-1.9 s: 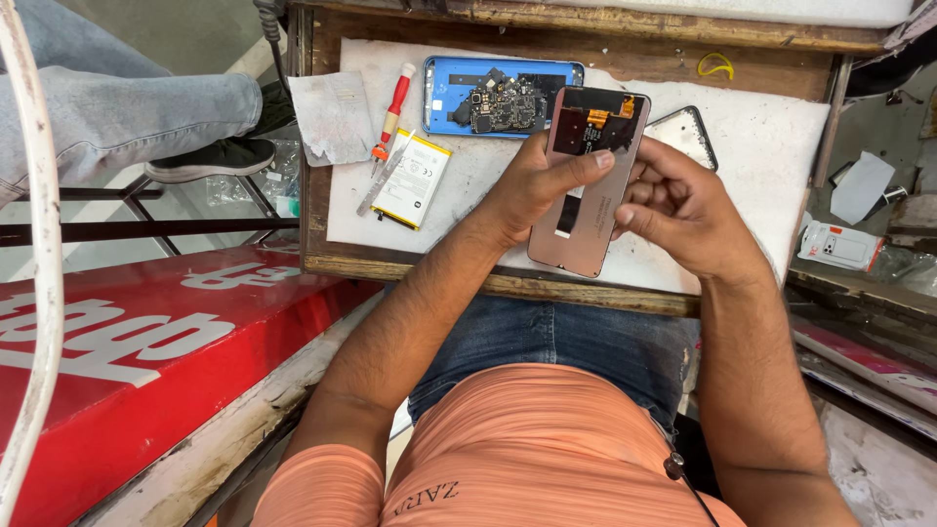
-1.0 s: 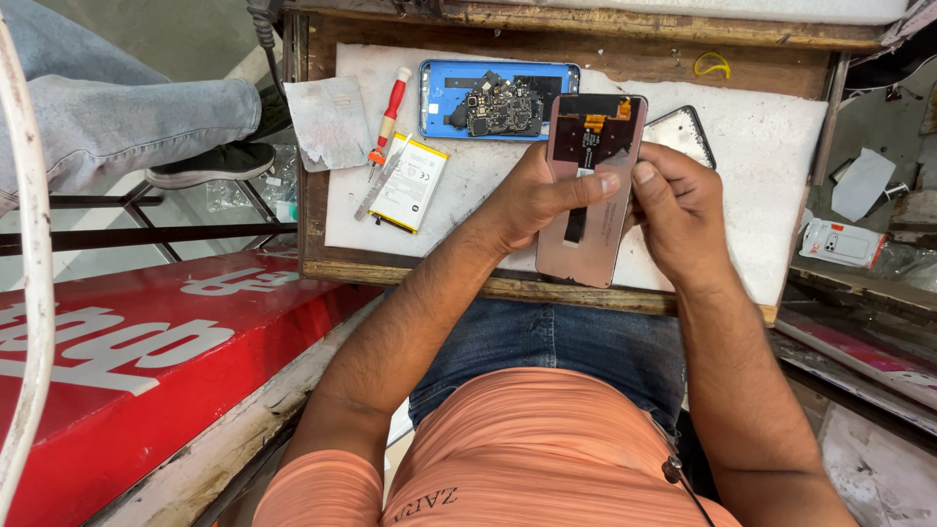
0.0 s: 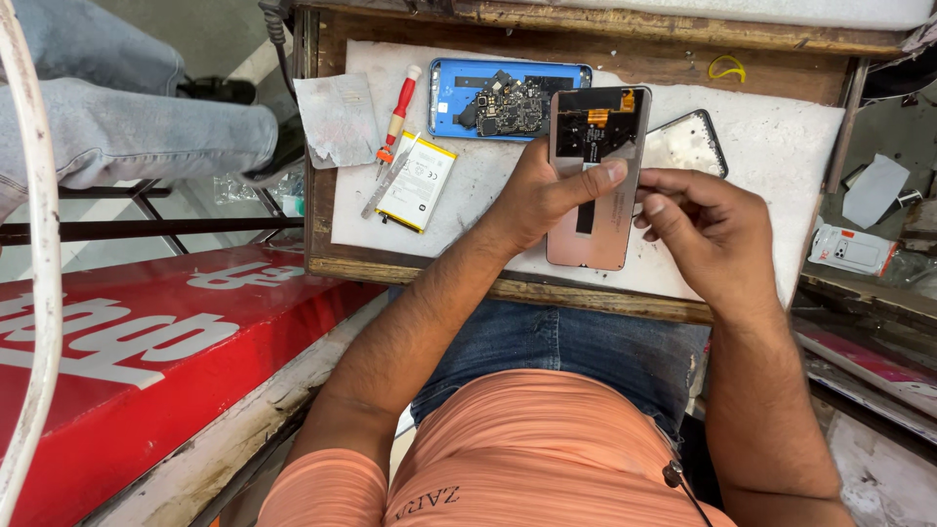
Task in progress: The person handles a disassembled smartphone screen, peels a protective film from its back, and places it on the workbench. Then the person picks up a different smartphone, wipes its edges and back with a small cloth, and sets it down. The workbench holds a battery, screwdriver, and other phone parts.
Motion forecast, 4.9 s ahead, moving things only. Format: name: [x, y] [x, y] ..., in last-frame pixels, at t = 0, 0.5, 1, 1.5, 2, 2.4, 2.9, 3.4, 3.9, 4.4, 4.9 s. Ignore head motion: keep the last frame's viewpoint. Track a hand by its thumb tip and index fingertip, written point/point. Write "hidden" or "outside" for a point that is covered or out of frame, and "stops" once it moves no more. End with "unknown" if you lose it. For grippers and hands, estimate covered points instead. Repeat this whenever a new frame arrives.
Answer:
copper-backed smartphone screen: [596, 179] [605, 182] [606, 181] [614, 189] [600, 172] [601, 178] [600, 183] [596, 179] [593, 178] [586, 166] [584, 166]
left hand: [616, 173]/[622, 160] [626, 183]/[630, 169] [627, 181]/[633, 159] [632, 194]/[642, 171] [619, 172]/[625, 160] [620, 174]/[627, 162] [618, 180]/[624, 163] [616, 177]/[620, 164] [611, 177]/[617, 167] [605, 162]/[611, 151] [604, 160]/[610, 139]
right hand: [651, 202]/[644, 178] [673, 190]/[677, 194] [651, 208]/[651, 196] [662, 209]/[665, 205] [770, 200]/[750, 220] [644, 226]/[643, 210] [654, 223]/[654, 226] [649, 215]/[638, 203] [638, 222]/[630, 206] [645, 216]/[647, 222] [638, 247]/[631, 227]

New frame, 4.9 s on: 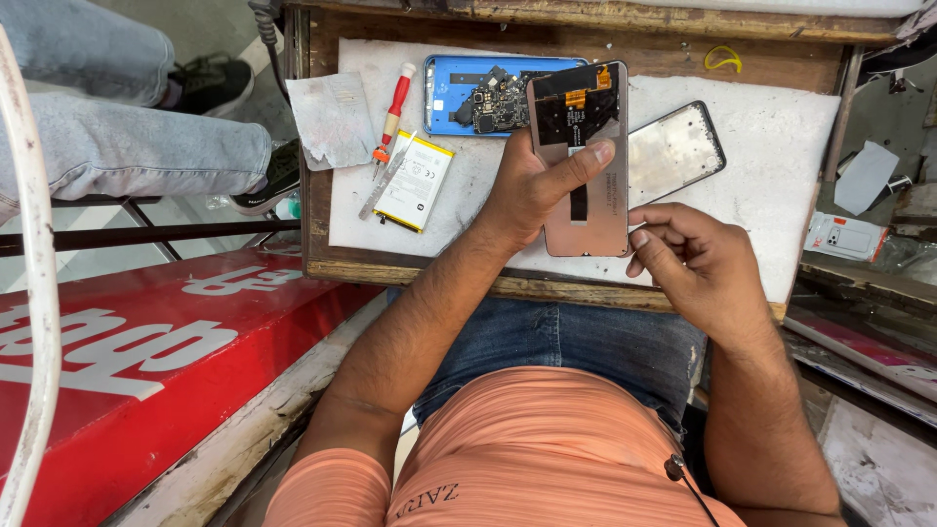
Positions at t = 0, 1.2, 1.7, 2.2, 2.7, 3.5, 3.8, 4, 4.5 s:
copper-backed smartphone screen: [581, 161] [577, 155] [572, 153] [572, 157] [557, 146] [560, 151] stops
left hand: [601, 154]/[607, 133] [598, 151]/[600, 138] [592, 145]/[594, 128] [593, 154]/[591, 140] [578, 132]/[578, 117] [581, 149]/[582, 131] [585, 153]/[586, 140] stops
right hand: [637, 240]/[629, 221] [636, 231]/[640, 234] [631, 237]/[629, 226] [624, 235]/[629, 229] [659, 216]/[658, 224] [621, 217]/[612, 222] [630, 219]/[615, 208] stops

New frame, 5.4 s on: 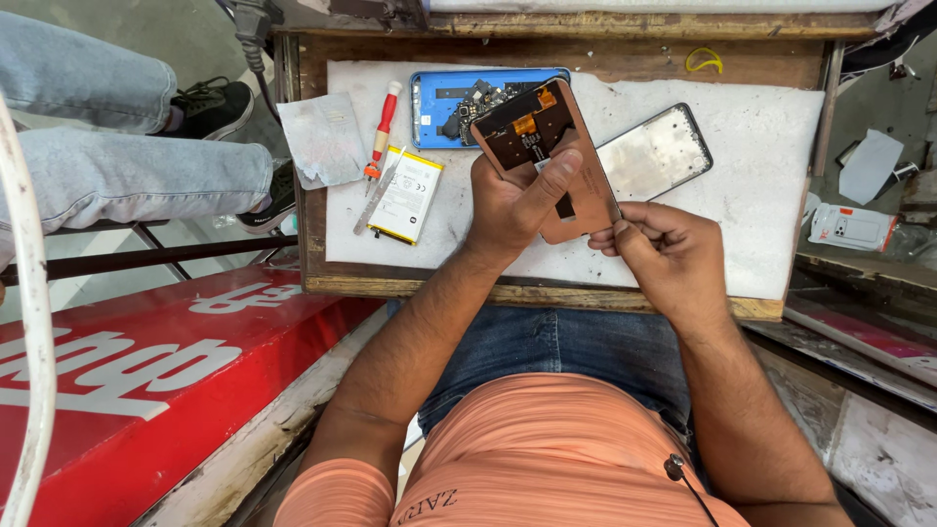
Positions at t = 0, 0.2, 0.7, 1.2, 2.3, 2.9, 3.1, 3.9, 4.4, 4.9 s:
copper-backed smartphone screen: [549, 162] [546, 155] [573, 191] [589, 199] stops
left hand: [569, 162]/[571, 147] [561, 154]/[568, 133] [582, 189]/[601, 159] [601, 204]/[618, 165] [602, 205]/[622, 171] [605, 207]/[622, 170] [605, 205]/[622, 173] [609, 205]/[628, 170] [611, 206]/[633, 180] [612, 208]/[637, 187]
right hand: [621, 223]/[606, 211] [608, 249]/[592, 226] [618, 198]/[624, 148] [635, 206]/[655, 103] [639, 215]/[658, 106] [643, 195]/[657, 106] [638, 216]/[659, 108] [650, 177]/[659, 108] stops

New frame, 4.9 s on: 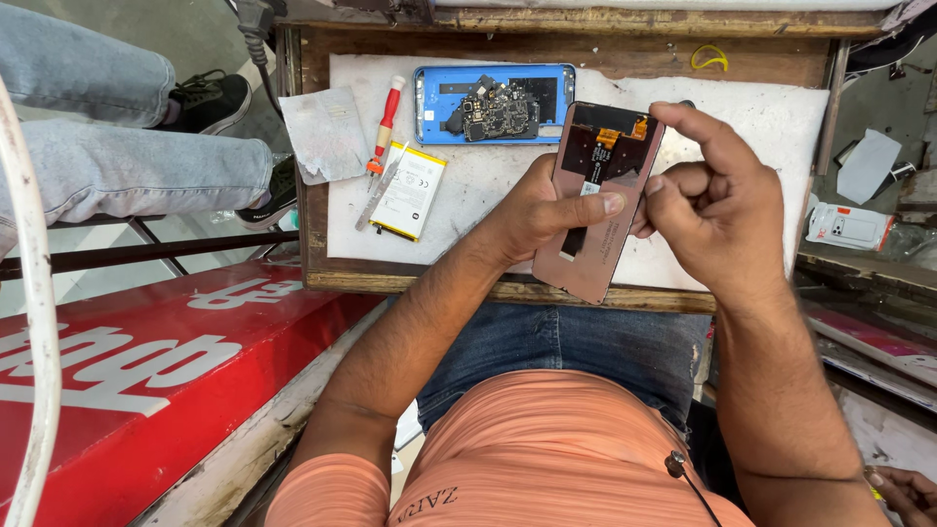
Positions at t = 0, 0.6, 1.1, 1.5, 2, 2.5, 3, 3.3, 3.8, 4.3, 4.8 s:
copper-backed smartphone screen: [596, 201] [596, 202] [597, 201] [594, 200] [599, 206] [599, 205] [595, 204] [596, 201] [602, 197] [597, 188] [568, 193]
left hand: [615, 205]/[640, 185] [611, 206]/[634, 175] [613, 206]/[637, 175] [610, 205]/[636, 171] [614, 212]/[635, 180] [614, 211]/[632, 176] [612, 210]/[636, 178] [614, 205]/[642, 174] [618, 201]/[633, 169] [613, 195]/[618, 174] [578, 188]/[595, 151]
right hand: [652, 182]/[660, 109] [654, 189]/[665, 111] [652, 204]/[668, 115] [651, 197]/[661, 109] [665, 157]/[664, 122] [669, 167]/[666, 124] [656, 183]/[662, 116] [657, 173]/[663, 121] [630, 207]/[645, 153] [680, 174]/[685, 176] [712, 173]/[707, 147]

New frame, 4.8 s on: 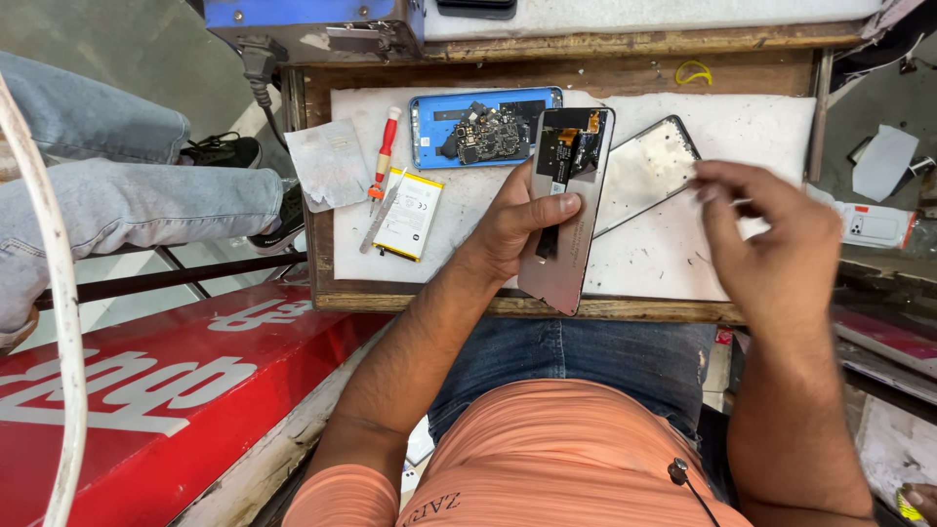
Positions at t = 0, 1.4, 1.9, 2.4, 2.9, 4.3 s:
copper-backed smartphone screen: [565, 208] [577, 208] [580, 205] [587, 210] [572, 209] [570, 198]
left hand: [574, 202]/[590, 165] [590, 209]/[597, 174] [591, 206]/[602, 170] [598, 210]/[611, 177] [580, 204]/[596, 180] [584, 196]/[588, 159]
right hand: [706, 183]/[698, 158] [619, 235]/[611, 192] [622, 228]/[613, 187] [648, 191]/[616, 194] [615, 277]/[606, 197] [624, 245]/[605, 209]

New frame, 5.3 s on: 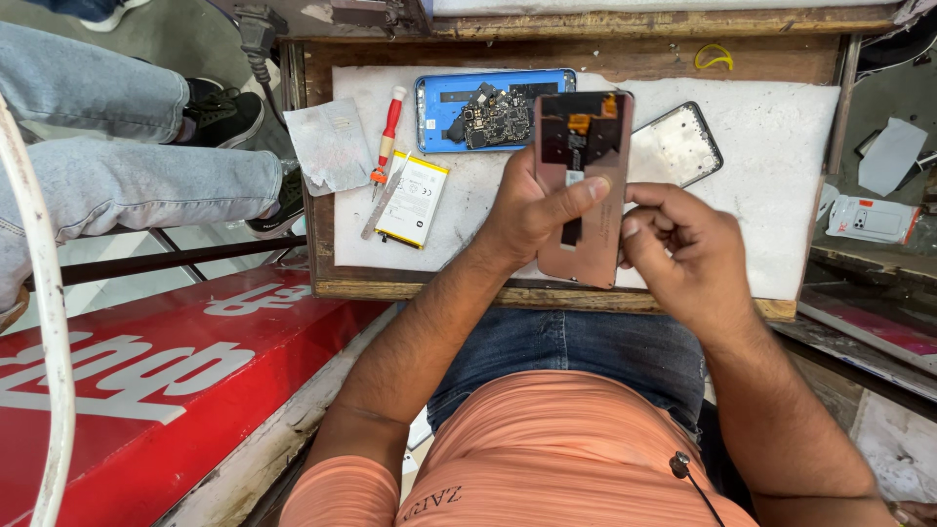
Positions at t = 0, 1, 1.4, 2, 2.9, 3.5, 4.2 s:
copper-backed smartphone screen: [581, 189] [565, 173] [561, 170] [559, 167] [541, 147] [550, 156] [568, 168]
left hand: [599, 188]/[603, 155] [580, 174]/[584, 140] [578, 166]/[581, 134] [574, 161]/[576, 127] [553, 134]/[543, 116] [568, 153]/[564, 131] [592, 177]/[592, 157]
right hand: [630, 226]/[620, 192] [617, 248]/[609, 219] [616, 238]/[609, 211] [616, 255]/[606, 215] [649, 222]/[652, 220] [626, 232]/[626, 218] [649, 224]/[647, 227]

